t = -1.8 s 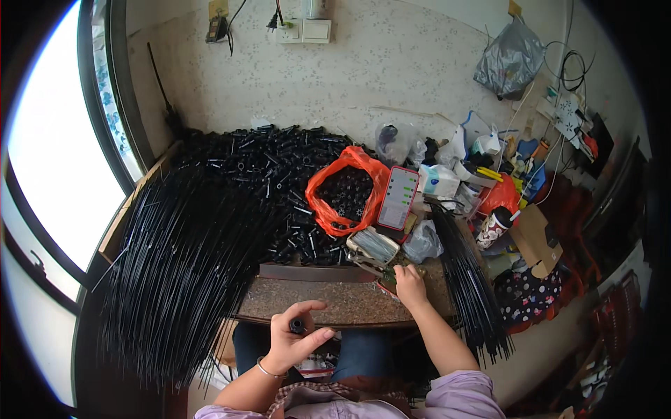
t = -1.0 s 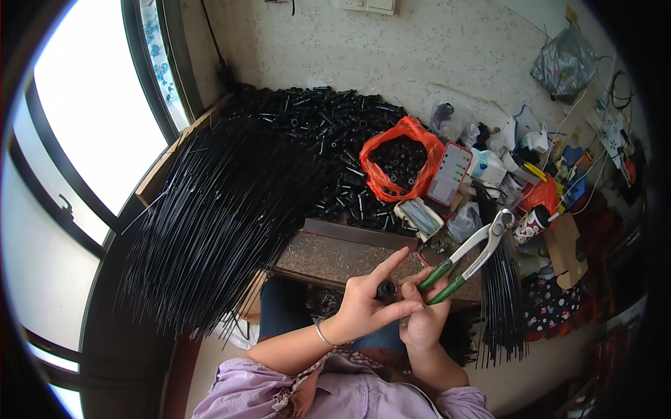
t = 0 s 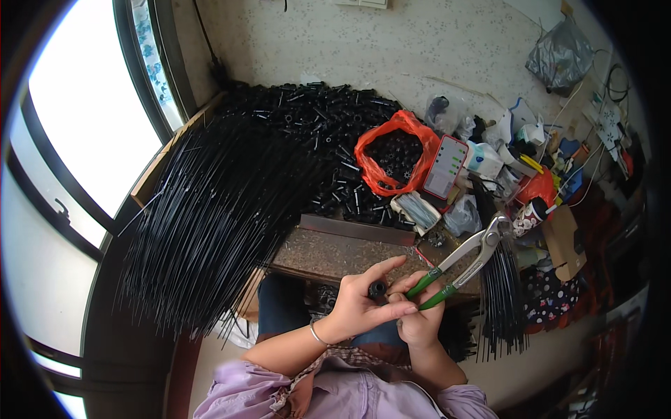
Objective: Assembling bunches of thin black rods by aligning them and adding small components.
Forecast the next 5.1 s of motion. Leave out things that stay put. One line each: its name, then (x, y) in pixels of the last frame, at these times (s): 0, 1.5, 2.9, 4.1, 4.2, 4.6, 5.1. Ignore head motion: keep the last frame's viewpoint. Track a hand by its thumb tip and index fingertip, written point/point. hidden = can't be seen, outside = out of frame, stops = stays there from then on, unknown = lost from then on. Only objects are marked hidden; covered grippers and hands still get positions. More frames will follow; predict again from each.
green-handled pliers: (463, 262) (382, 307) (400, 264) stops
black rod bundle with fitted hub: (377, 291) (338, 266) (365, 240) hidden hidden hidden hidden
left hand: (411, 310)/(400, 256) (372, 276)/(363, 254) (214, 239)/(242, 169) (319, 260)/(316, 256) stops
right hand: (398, 299)/(409, 283) (387, 331)/(383, 305) (422, 297)/(434, 267) (435, 204)/(445, 205) stops

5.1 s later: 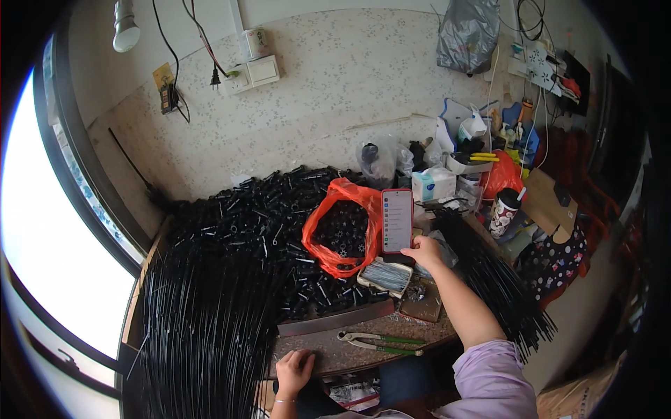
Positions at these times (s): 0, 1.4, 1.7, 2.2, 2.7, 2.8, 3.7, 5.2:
bunch of thin black rods: hidden hidden (177, 327) (203, 234) (291, 275) (309, 294) (356, 345) (339, 346)
left hand: (312, 357)/(308, 354) (188, 337)/(187, 337) (184, 327)/(178, 333) (220, 240)/(217, 239) (312, 292)/(312, 287) (314, 304)/(320, 295) (361, 371)/(363, 359) (361, 373)/(368, 357)
right hand: (403, 253)/(413, 249) (395, 342)/(393, 331) (391, 342)/(390, 331) (401, 337)/(398, 326) (340, 364)/(343, 340) (338, 366)/(335, 350) (359, 264)/(338, 275) (352, 369)/(341, 360)

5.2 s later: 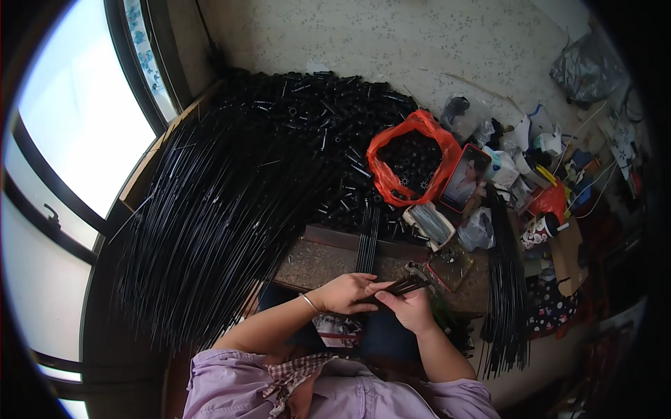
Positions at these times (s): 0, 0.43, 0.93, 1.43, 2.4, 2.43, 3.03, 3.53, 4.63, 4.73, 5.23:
bunch of thin black rods: (366, 274) (362, 273) (362, 267) (360, 264) (374, 263) (374, 261) (370, 265) (369, 275) (365, 267) (361, 274) (352, 288)
thin metal wire: hidden hidden hidden hidden hidden hidden (414, 278) (415, 289) (385, 295) (375, 308) (350, 359)
left hand: (369, 311)/(385, 298) (368, 312)/(374, 298) (368, 312)/(380, 302) (369, 310)/(385, 293) (385, 313)/(395, 302) (386, 313)/(396, 302) (396, 286)/(403, 276) (400, 296)/(407, 287) (390, 318)/(399, 293) (370, 309)/(376, 274) (342, 314)/(364, 288)
right hand: (376, 305)/(368, 291) (394, 320)/(374, 294) (343, 229)/(341, 223) (356, 212)/(363, 187) (429, 233)/(431, 230) (429, 234)/(431, 230) (432, 288)/(425, 279) (433, 299)/(426, 293) (404, 305)/(394, 294) (404, 313)/(395, 298) (429, 227)/(430, 226)

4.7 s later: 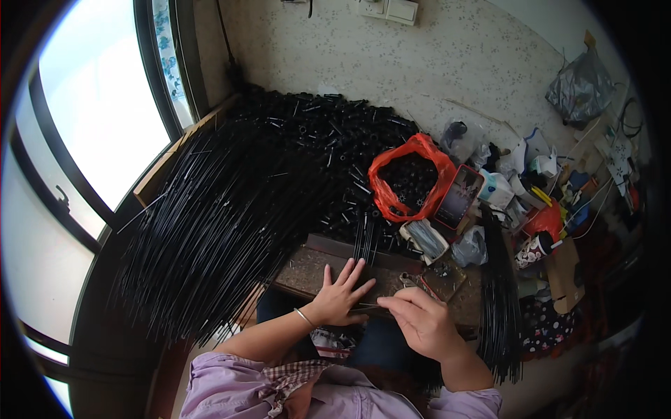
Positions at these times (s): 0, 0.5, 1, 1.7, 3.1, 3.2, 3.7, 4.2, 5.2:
bunch of thin black rods: (359, 283) (349, 295) (348, 302) (347, 305) (349, 305) stops
thin metal wire: (369, 305) (343, 363) hidden hidden hidden hidden hidden hidden hidden
left hand: (365, 316)/(373, 283) (338, 320)/(360, 295) (341, 323)/(360, 295) (343, 331)/(359, 296) (341, 328)/(362, 297) (343, 328)/(362, 295) (344, 330)/(363, 296) (341, 328)/(363, 295) (340, 325)/(362, 295)
right hand: (395, 312)/(388, 296) (426, 244)/(427, 242) (384, 256)/(381, 252) (376, 253)/(375, 251) (393, 257)/(388, 254) (392, 255)/(388, 251) (397, 253)/(391, 251) (392, 255)/(388, 252) (429, 242)/(432, 240)

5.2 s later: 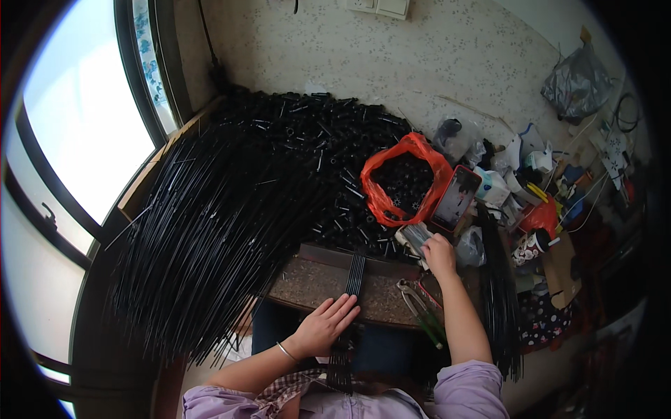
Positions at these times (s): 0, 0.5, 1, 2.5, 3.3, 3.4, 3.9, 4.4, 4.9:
bunch of thin black rods: (348, 314) (347, 319) (345, 321) (432, 381) (452, 298) (438, 307) (365, 349) (363, 338) (352, 341)
left hand: (338, 337)/(358, 306) (338, 343)/(357, 314) (334, 343)/(357, 314) (363, 354)/(378, 332) (388, 390)/(405, 368) (397, 376)/(405, 338) (384, 307)/(401, 288) (337, 201)/(335, 192) (321, 238)/(319, 233)
right hand: (425, 247)/(427, 245) (383, 263)/(378, 260) (376, 261)/(372, 259) outside/(515, 411) (472, 286)/(452, 274) (436, 308)/(416, 297) (374, 321)/(363, 316) (378, 306)/(369, 305) (362, 313)/(354, 310)

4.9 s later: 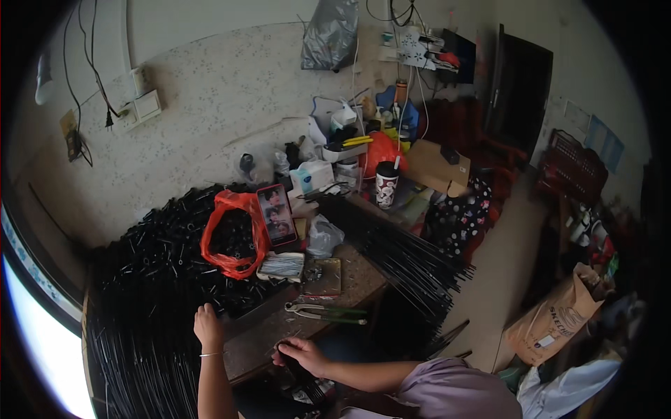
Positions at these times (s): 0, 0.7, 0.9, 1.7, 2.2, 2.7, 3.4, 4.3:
bunch of thin black rods: (297, 369) (316, 394) (313, 397) (308, 397) (309, 398) (310, 401) stops
black plastic tube hub: hidden (259, 373) (258, 371) (252, 373) (256, 377) (262, 372) (252, 377) (258, 349)
left hand: (219, 314)/(214, 312) (271, 368)/(269, 359) (272, 366)/(271, 356) (270, 370)/(264, 359) (274, 371)/(268, 362) (274, 370)/(269, 362) (272, 383)/(272, 371) (261, 356)/(256, 340)
right hand: (282, 345)/(276, 347) (292, 353)/(289, 351) (289, 358)/(290, 350) (283, 360)/(284, 353) (282, 362)/(281, 358) (281, 363)/(272, 365) (287, 375)/(279, 378) (285, 367)/(281, 368)

